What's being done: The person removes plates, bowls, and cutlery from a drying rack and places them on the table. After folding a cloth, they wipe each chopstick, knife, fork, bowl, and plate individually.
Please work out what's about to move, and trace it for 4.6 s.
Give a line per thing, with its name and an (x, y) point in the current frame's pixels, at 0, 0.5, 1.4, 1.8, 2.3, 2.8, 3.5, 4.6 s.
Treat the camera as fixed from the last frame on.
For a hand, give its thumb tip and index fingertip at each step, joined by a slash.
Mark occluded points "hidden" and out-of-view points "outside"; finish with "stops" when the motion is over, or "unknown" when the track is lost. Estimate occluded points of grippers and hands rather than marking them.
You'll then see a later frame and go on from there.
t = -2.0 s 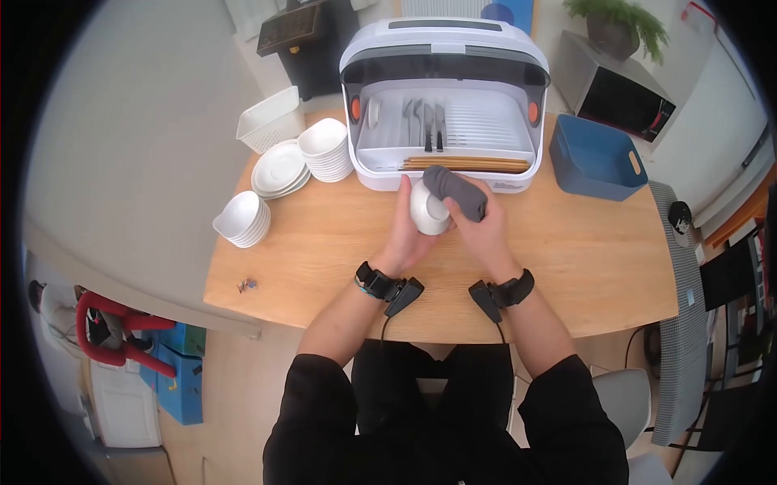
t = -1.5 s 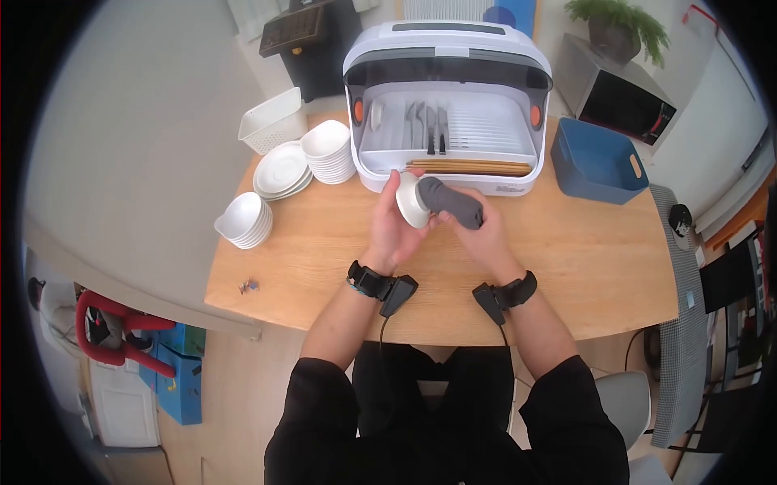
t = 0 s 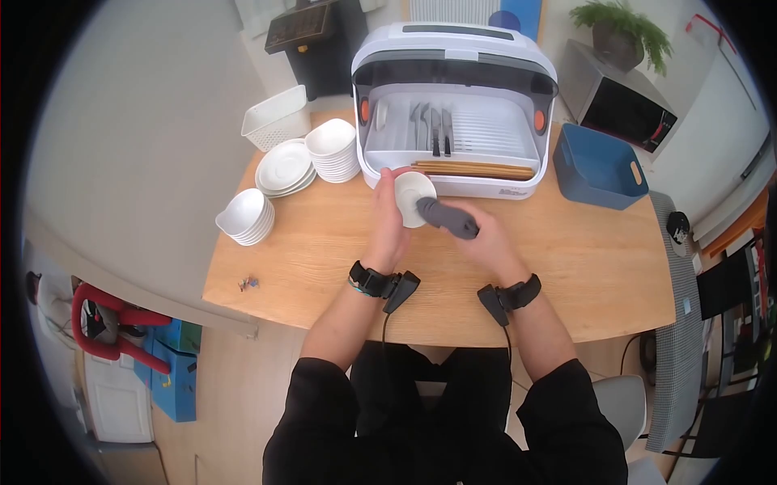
folded gray cloth: (447, 218) (466, 197) (487, 186) (482, 186) (478, 188) (465, 197) (456, 204) (465, 194)
small white sauce dish: (414, 199) (432, 201) (377, 124) (383, 111) stops
white saucer: (284, 164) (284, 164) (284, 164) (284, 164) (284, 164) (285, 163) (261, 113) (431, 196)
left hand: (385, 171)/(414, 169) (423, 186)/(431, 175) (388, 138)/(378, 128) (381, 133)/(378, 122) (383, 147)/(381, 142) (301, 183)/(296, 178) (261, 126)/(256, 129) (387, 170)/(426, 162)
right hand: (446, 228)/(446, 204) (459, 205)/(468, 181) (483, 188)/(483, 194) (478, 191)/(478, 194) (475, 192)/(477, 195) (457, 208)/(459, 204) (456, 219)/(453, 211) (462, 206)/(463, 184)

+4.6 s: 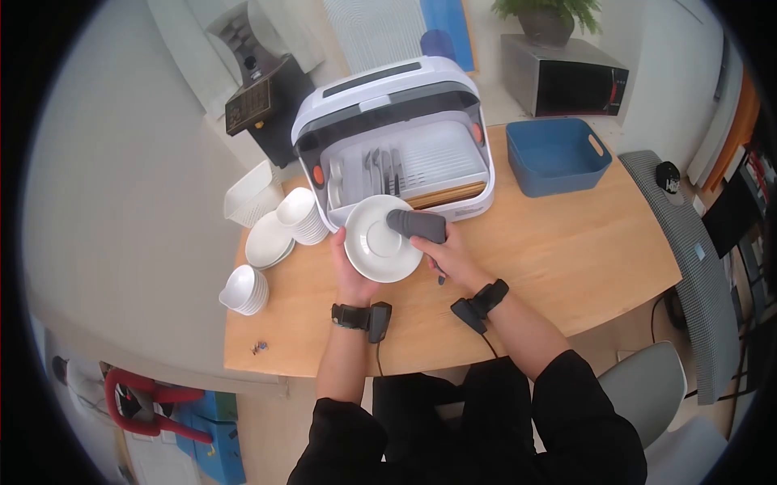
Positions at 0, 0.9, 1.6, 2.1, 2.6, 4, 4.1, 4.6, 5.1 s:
folded gray cloth: (419, 226) (345, 231) (389, 272) (370, 258) (427, 235) (380, 212) (365, 213) (363, 239) (367, 281)
white saucer: (384, 238) (367, 236) (360, 238) (374, 237) (364, 238) (365, 264) (352, 264) (325, 254) (326, 252)
left hand: (340, 224)/(376, 207) (332, 228)/(366, 210) (332, 230)/(363, 209) (345, 228)/(375, 212) (337, 229)/(365, 210) (382, 233)/(395, 230) (371, 236)/(389, 235) (343, 233)/(358, 229) (345, 233)/(359, 222)
right hand: (416, 238)/(417, 216) (366, 240)/(349, 218) (414, 276)/(383, 252) (397, 262)/(363, 243) (450, 246)/(418, 218) (373, 228)/(373, 193) (362, 228)/(361, 194) (378, 255)/(367, 222) (388, 289)/(373, 274)

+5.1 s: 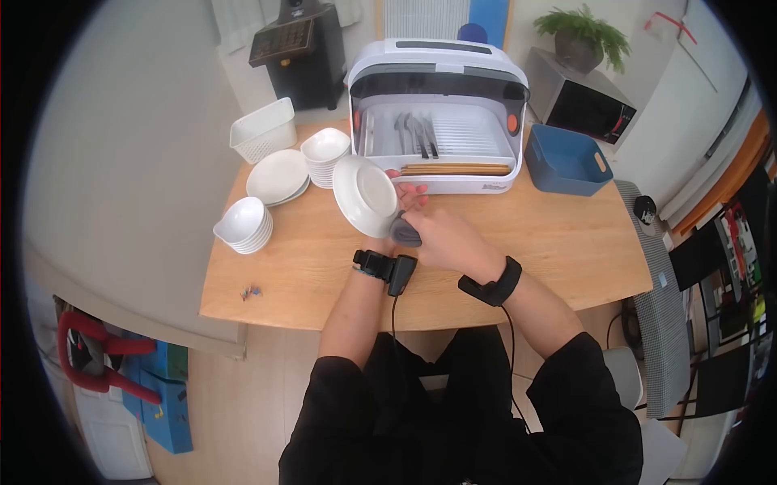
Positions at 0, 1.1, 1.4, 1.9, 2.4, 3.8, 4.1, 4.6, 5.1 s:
folded gray cloth: (406, 230) (397, 191) (421, 212) (417, 180) (491, 184) (451, 190) (449, 192) (446, 196) (441, 200)
white saucer: (367, 195) (385, 198) (381, 196) (388, 192) (447, 169) (371, 120) stops
left hand: (386, 181)/(398, 174) (404, 190)/(420, 180) (399, 181)/(421, 176) (403, 189)/(416, 182) (424, 195)/(428, 165) (379, 123)/(365, 127) (376, 126)/(362, 109) (345, 137)/(338, 121) (302, 198)/(291, 186)
right hand: (426, 241)/(413, 225) (411, 215)/(397, 169) (435, 230)/(423, 194) (425, 195)/(418, 166) (470, 179)/(471, 182) (452, 202)/(450, 202) (450, 205)/(450, 205) (448, 208)/(448, 208) (443, 212)/(443, 211)

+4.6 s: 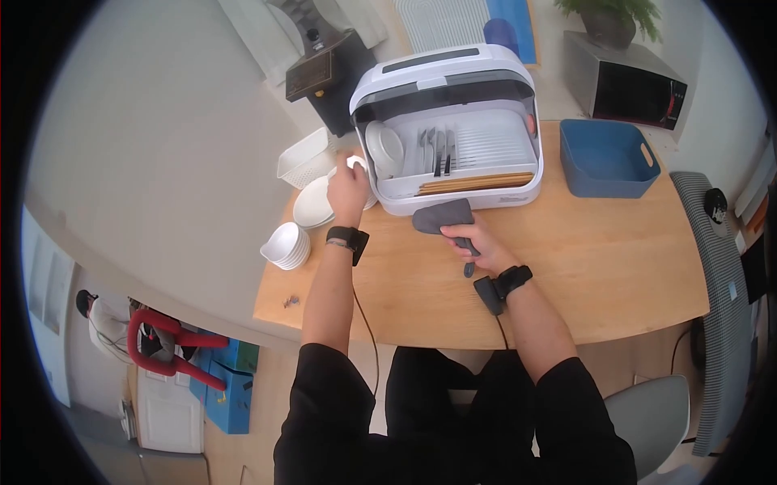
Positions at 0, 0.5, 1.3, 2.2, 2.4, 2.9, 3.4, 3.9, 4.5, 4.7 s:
folded gray cloth: (444, 217) (442, 221) (442, 220) (505, 232) (494, 241) (422, 241) (468, 189) (491, 265) (486, 219) (504, 256)
large cream plate: (313, 202) (316, 201) (278, 171) (463, 214) (457, 215) (457, 215) (470, 221) (470, 224) (478, 234) (481, 237)
left hand: (355, 167)/(348, 153) (337, 220)/(329, 209) (281, 176)/(279, 178) (415, 212)/(443, 193) (414, 215)/(438, 198) (396, 204)/(442, 198) (415, 203)/(454, 196) (425, 206)/(458, 200) (439, 209)/(468, 207) (442, 211)/(471, 210)
right hand: (444, 229)/(449, 229) (442, 233)/(447, 232) (442, 233)/(444, 230) (520, 250)/(497, 212) (512, 259)/(489, 227) (441, 259)/(423, 224) (487, 204)/(465, 172) (509, 282)/(488, 250) (499, 240)/(483, 208) (517, 273)/(503, 238)

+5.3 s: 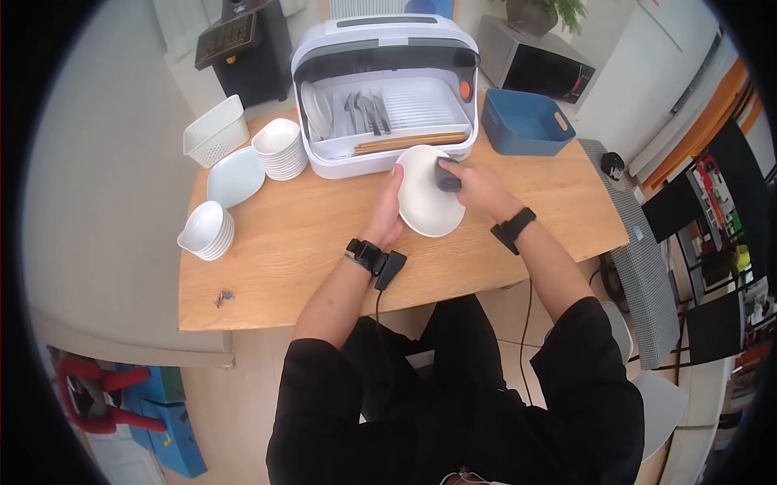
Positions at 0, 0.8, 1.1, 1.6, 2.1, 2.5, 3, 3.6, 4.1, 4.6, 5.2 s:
folded gray cloth: (447, 175) (454, 152) (488, 147) (411, 131) (387, 139) (394, 136) (378, 180) (372, 218) (369, 138) (378, 144) (346, 202)
large cream plate: (430, 190) (428, 191) (427, 184) (384, 194) (369, 185) (363, 181) (334, 191) (329, 186) (362, 196) (352, 186) (354, 185)
left hand: (397, 164)/(419, 163) (402, 166)/(413, 167) (399, 164)/(397, 159) (390, 178)/(414, 180) (378, 173)/(401, 176) (369, 171)/(401, 173) (357, 166)/(370, 150) (341, 172)/(354, 163) (376, 178)/(386, 173) (375, 172)/(394, 181) (364, 172)/(400, 175)
right hand: (460, 187)/(445, 165) (450, 162)/(445, 142) (480, 156)/(481, 153) (408, 147)/(405, 114) (413, 161)/(390, 115) (416, 159)/(397, 118) (391, 194)/(382, 162) (393, 232)/(387, 220) (373, 162)/(366, 145) (397, 168)/(385, 134) (381, 217)/(352, 193)

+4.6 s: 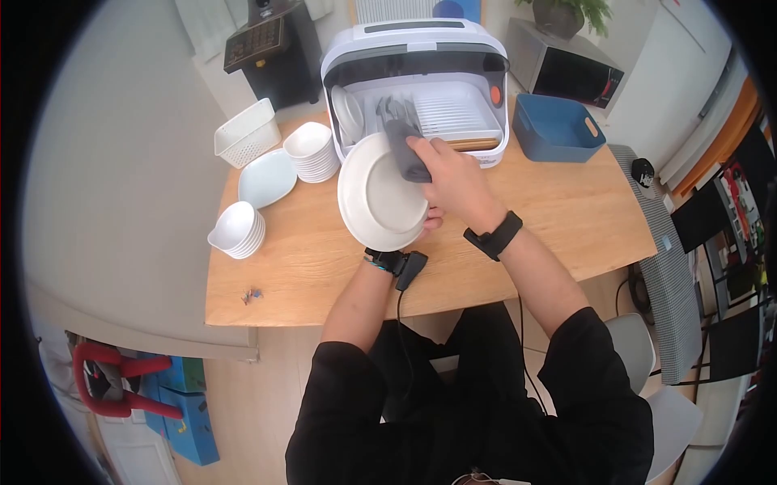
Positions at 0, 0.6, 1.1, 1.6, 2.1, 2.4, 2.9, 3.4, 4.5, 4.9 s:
folded gray cloth: (408, 150) (376, 207) (429, 179) (445, 147) (459, 120) (472, 148) (466, 149) stops
large cream plate: (382, 192) (384, 190) (381, 188) (463, 180) (483, 168) (410, 130) (364, 96) (356, 94) (362, 102) (360, 102)
left hand: (405, 178)/(423, 187) (394, 178)/(429, 182) (389, 179)/(417, 177) (423, 175)/(432, 160) (454, 199)/(446, 157) (401, 167)/(402, 150) (363, 119)/(362, 129) (356, 104)/(363, 124) (361, 115)/(351, 129) (354, 114)/(347, 130)
right hand: (427, 175)/(415, 141) (410, 223)/(381, 199) (445, 199)/(432, 172) (483, 159)/(464, 151) (493, 155)/(469, 143) (467, 157)/(468, 155) (464, 161)/(465, 158) stops

